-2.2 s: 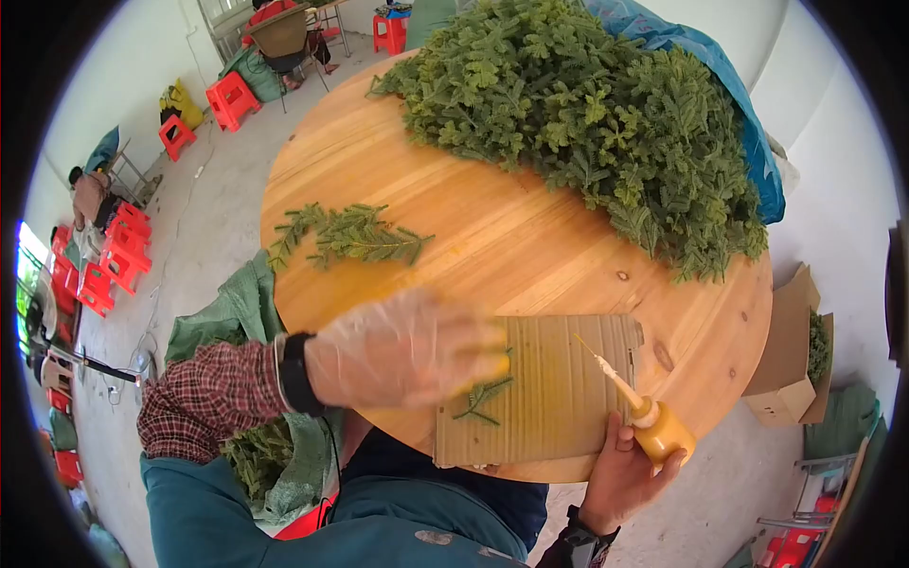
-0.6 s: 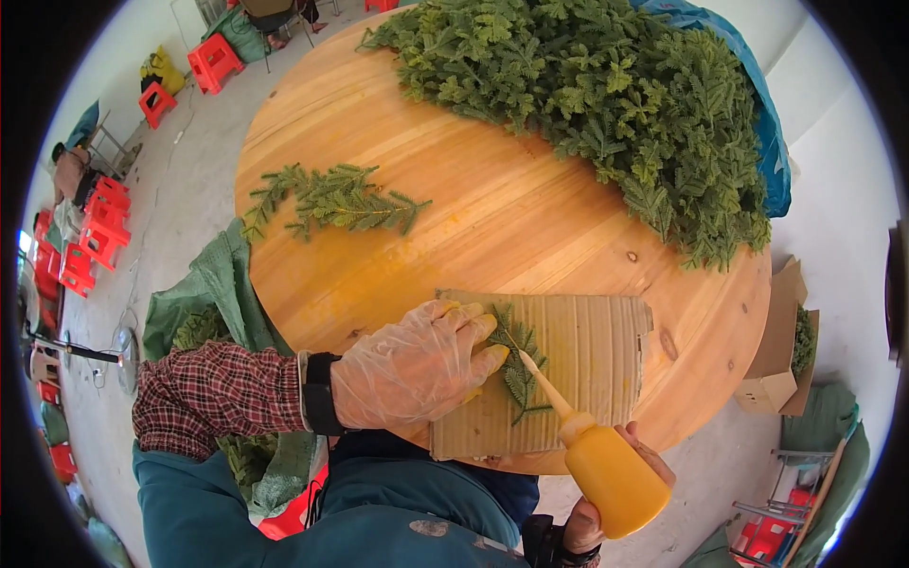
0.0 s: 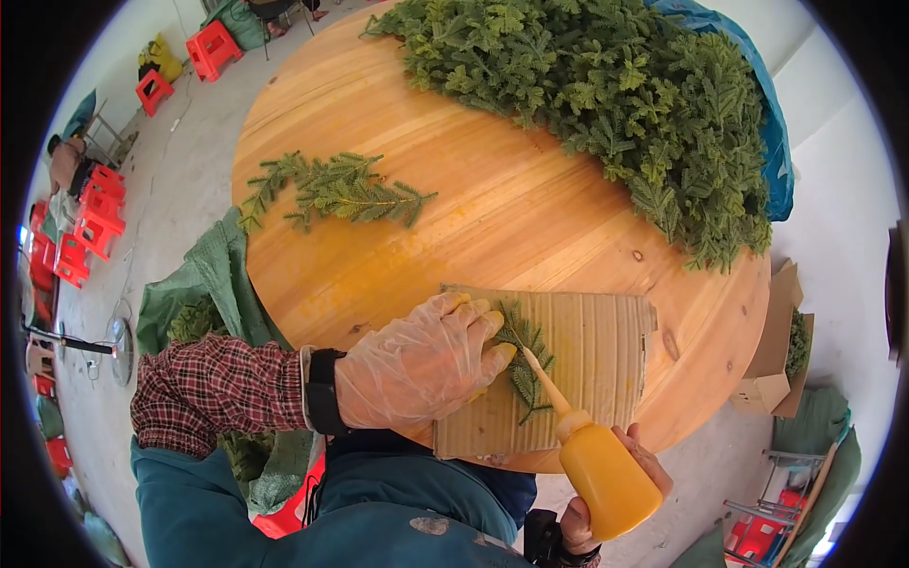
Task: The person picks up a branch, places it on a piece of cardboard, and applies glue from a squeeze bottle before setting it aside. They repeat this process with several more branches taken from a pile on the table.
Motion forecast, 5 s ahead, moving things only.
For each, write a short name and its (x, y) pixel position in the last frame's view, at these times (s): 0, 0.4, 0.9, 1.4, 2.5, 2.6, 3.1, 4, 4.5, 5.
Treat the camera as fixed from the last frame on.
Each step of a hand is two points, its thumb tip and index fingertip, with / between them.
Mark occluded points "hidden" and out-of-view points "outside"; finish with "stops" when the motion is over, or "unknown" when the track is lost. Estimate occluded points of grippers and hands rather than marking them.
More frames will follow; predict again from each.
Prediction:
yellow glue squeeze bottle: (604, 471) (614, 496) (618, 526) (629, 532) (655, 422) (655, 419) (651, 421) (663, 447) (663, 459) (599, 376)
green fir branch: (523, 359) (525, 358) (528, 358) (525, 356) (380, 242) stops
green fir branch: hidden hidden hidden hidden hidden hidden (603, 123) (521, 349) (520, 348) (523, 326)
left hand: (466, 381)/(494, 346) (473, 377)/(491, 345) (465, 382)/(496, 345) (473, 376)/(483, 340) (513, 144)/(511, 133) (535, 147)/(532, 137) (578, 125)/(563, 117) (473, 414)/(502, 385) (469, 375)/(493, 345) (469, 382)/(492, 356)
right hand: (568, 510)/(635, 444) (570, 533)/(648, 461) (580, 560)/(650, 493) (616, 557)/(645, 503) (672, 454)/(663, 408) (671, 455)/(662, 408) (667, 457)/(654, 409) (680, 480)/(678, 430) (681, 495)/(677, 443) (649, 395)/(607, 351)

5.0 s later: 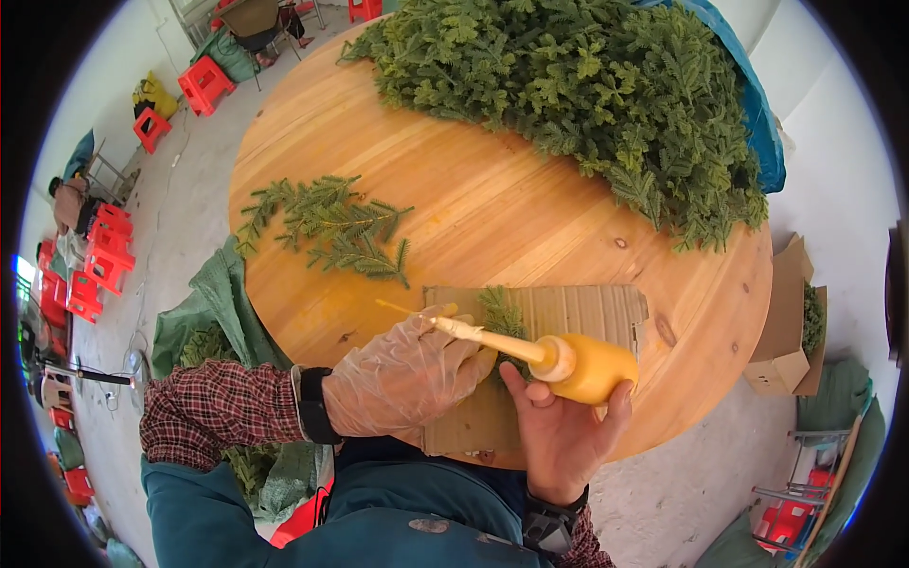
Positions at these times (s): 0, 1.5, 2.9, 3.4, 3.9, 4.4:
yellow glue squeeze bottle: (582, 366) (674, 419) (634, 473) (622, 481) (654, 484) (632, 471)
green fir branch: (503, 324) (548, 311) (499, 358) (510, 359) (520, 358) (523, 356)
left hand: (454, 382)/(475, 355) (500, 368)/(536, 353) (441, 376)/(482, 348) (467, 376)/(498, 340) (473, 342)/(499, 303) (480, 334)/(503, 302)
right hand: (637, 382)/(590, 340) (700, 452)/(686, 402) (629, 515)/(662, 441) (593, 524)/(655, 449) (638, 525)/(687, 461) (603, 522)/(648, 436)

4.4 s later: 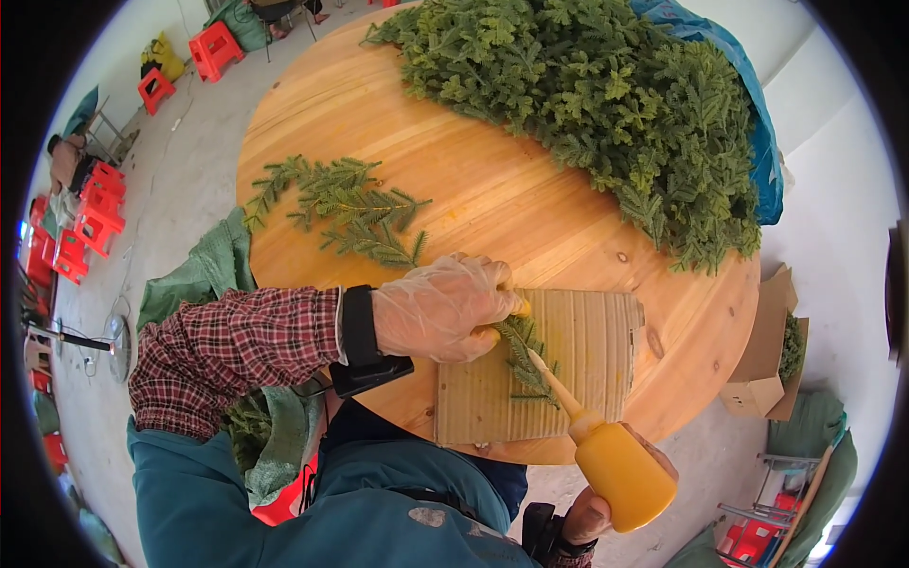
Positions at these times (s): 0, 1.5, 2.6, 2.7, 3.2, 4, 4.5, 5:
yellow glue squeeze bottle: (621, 470) (645, 491) (613, 461) (613, 461) (614, 466) (619, 496) (621, 521) (634, 533)
left hand: (486, 331)/(511, 302) (464, 336)/(474, 305) (462, 351)/(487, 325) (472, 348)/(495, 321) unknown
right hand: (597, 514)/(635, 440) (632, 523)/(668, 458) (572, 489)/(642, 442) (572, 488)/(643, 442) (577, 494)/(642, 436) (594, 528)/(634, 464) (653, 531)/(643, 484) (616, 560)/(643, 498)

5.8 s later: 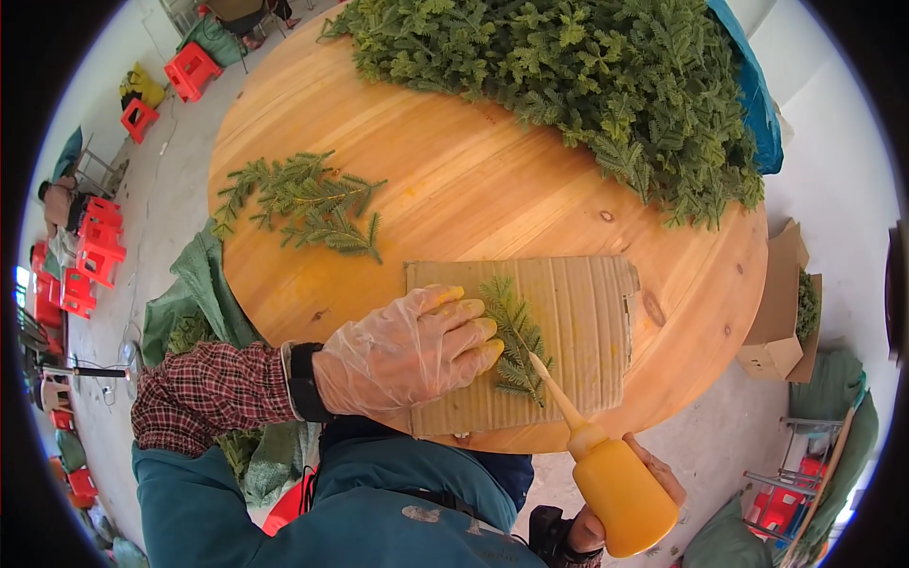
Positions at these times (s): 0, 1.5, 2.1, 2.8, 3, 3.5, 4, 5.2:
yellow glue squeeze bottle: (619, 490) (643, 501) (613, 503) (608, 515) (648, 523) (654, 385) (643, 383) (649, 390)
green fir branch: (514, 341) (508, 365) (531, 371) (528, 372) (529, 367) (491, 370) (349, 199) (349, 199)
left hand: (455, 367)/(487, 344) (486, 353)/(525, 299) (505, 371)/(521, 307) (499, 370)/(518, 310) (499, 357)/(519, 291) (461, 317)/(468, 313) (356, 101)/(353, 90) (442, 93)/(443, 95)
right hand: (586, 534)/(632, 448) (622, 541)/(662, 463) (573, 532)/(652, 474) (559, 548)/(646, 483) (616, 555)/(680, 488) (684, 418)/(667, 367) (672, 411)/(652, 360) (676, 417)/(658, 367)

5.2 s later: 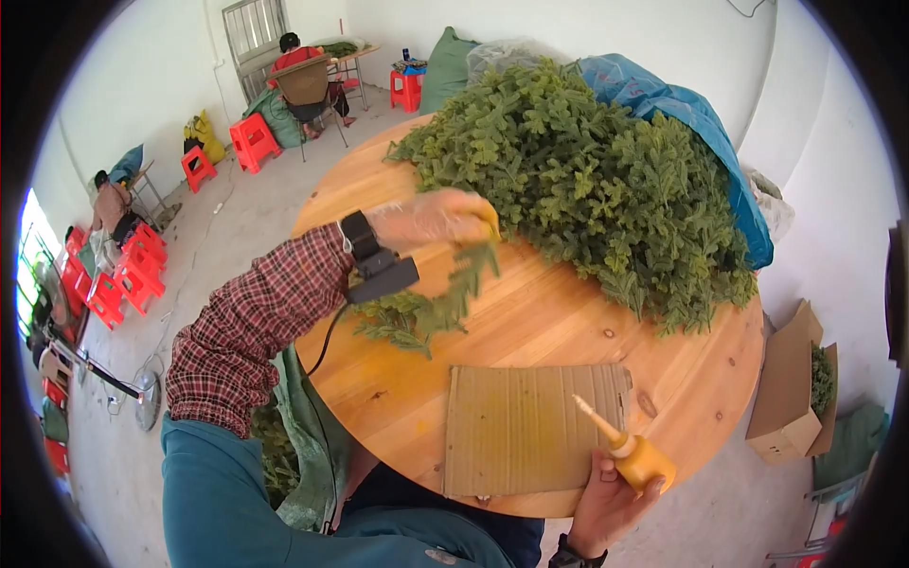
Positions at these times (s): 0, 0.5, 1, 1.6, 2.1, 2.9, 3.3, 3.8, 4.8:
yellow glue squeeze bottle: (641, 463) (661, 503) (629, 495) (613, 479) (630, 498) (620, 492) (635, 506) (623, 511) (651, 550)
green fir branch: (467, 277) (516, 435) stops
left hand: (487, 239)/(487, 237) (491, 420)/(512, 391) (451, 469)/(479, 440) stops
right hand: (664, 482)/(649, 445) (678, 525)/(674, 486) (633, 522)/(644, 475) (614, 503)/(630, 461) (627, 520)/(645, 482) (611, 513)/(639, 473) (624, 525)/(653, 487) (615, 534)/(640, 492) outside/(669, 531)

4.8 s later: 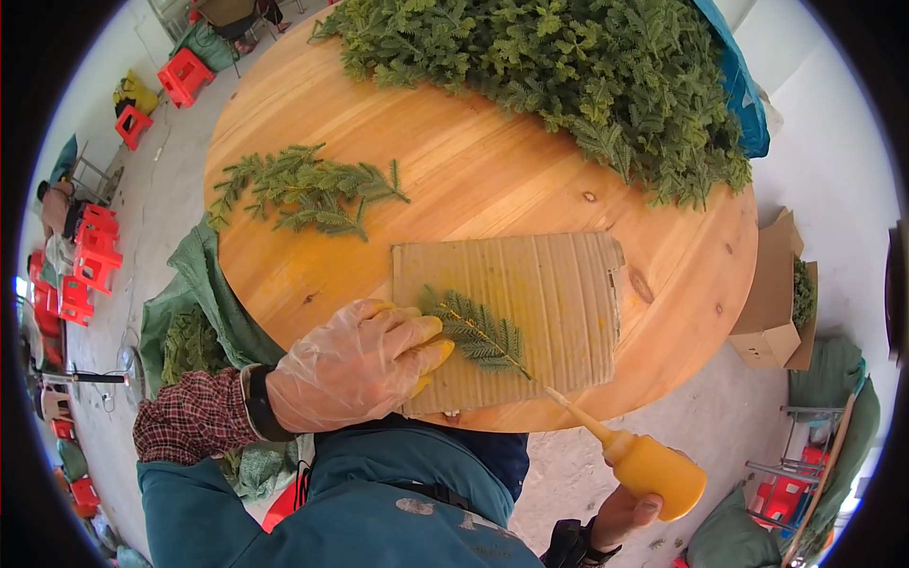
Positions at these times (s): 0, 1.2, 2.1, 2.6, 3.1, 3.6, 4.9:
yellow glue squeeze bottle: (653, 474) (663, 421) (667, 434) (661, 439) (638, 424) (616, 434) (580, 467)
green fir branch: (476, 331) hidden (320, 196) stops
green fir branch: hidden hidden (462, 302) (459, 333) (466, 342) (472, 325) (475, 327)
left hand: (408, 383)/(440, 344) (555, 135)/(551, 122) (431, 367)/(436, 338) (429, 363)/(458, 330) (431, 350)/(450, 316) (435, 354)/(456, 316) (444, 361)/(451, 306)
right hand: (656, 501)/(671, 449) (678, 446)/(667, 404) (687, 461)/(681, 414) (681, 472)/(679, 415) (645, 465)/(659, 401) (604, 471)/(652, 402) (516, 504)/(620, 436)

